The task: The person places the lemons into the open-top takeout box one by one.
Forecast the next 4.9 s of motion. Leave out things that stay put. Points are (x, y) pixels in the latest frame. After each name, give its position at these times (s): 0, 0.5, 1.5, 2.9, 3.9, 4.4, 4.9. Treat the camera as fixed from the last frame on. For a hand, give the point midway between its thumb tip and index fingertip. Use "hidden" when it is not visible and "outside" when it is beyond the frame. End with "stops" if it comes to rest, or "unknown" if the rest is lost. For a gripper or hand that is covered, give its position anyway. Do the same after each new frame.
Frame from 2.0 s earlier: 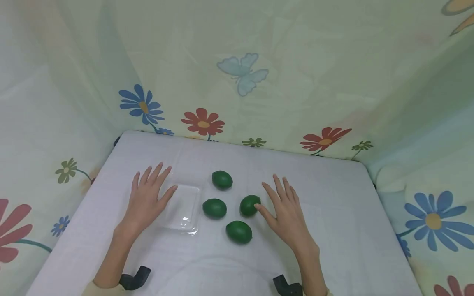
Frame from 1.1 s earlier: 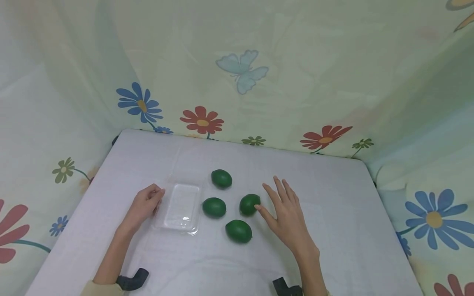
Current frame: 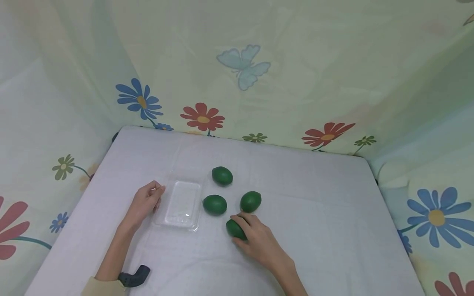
green lemon: (238, 229) (215, 217) (181, 214) stops
right hand: (243, 230) (219, 219) (186, 215) (185, 215) (214, 211) (239, 208) (253, 206)

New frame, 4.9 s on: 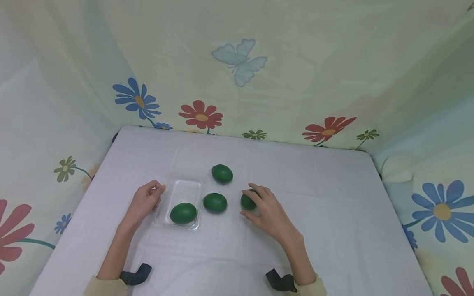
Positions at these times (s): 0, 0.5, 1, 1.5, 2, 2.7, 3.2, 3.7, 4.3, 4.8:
green lemon: (250, 200) (250, 200) (250, 200) (251, 200) (251, 200) (240, 201) (224, 197) (209, 191) (191, 187) (185, 190)
right hand: (252, 203) (253, 201) (254, 202) (254, 202) (255, 202) (244, 203) (228, 200) (212, 193) (195, 188) (188, 191)

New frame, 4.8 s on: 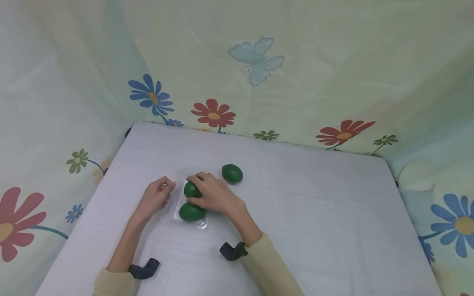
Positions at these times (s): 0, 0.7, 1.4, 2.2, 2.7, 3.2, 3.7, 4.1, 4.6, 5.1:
right hand: (198, 189) (198, 191) (199, 190) (224, 202) (234, 203) (233, 203) (228, 202) stops

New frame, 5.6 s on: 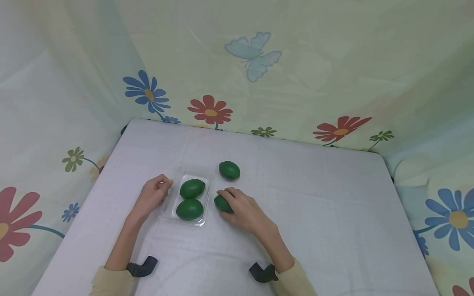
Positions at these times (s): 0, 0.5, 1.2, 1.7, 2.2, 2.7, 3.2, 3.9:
green lemon: (225, 203) (227, 202) (220, 189) (206, 178) (192, 173) (186, 171) stops
right hand: (230, 203) (232, 203) (225, 189) (210, 179) (196, 174) (189, 171) (189, 172) (202, 173)

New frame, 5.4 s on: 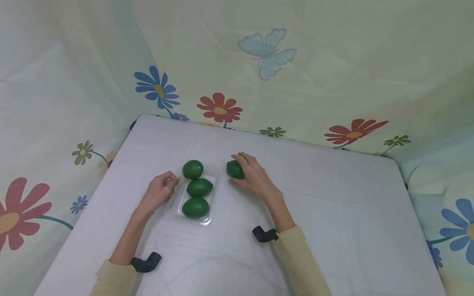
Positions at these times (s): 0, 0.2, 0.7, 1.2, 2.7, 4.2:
green lemon: (236, 169) (236, 169) (235, 169) (236, 169) (237, 187) (200, 191)
right hand: (241, 169) (238, 169) (238, 170) (238, 170) (240, 188) (205, 194)

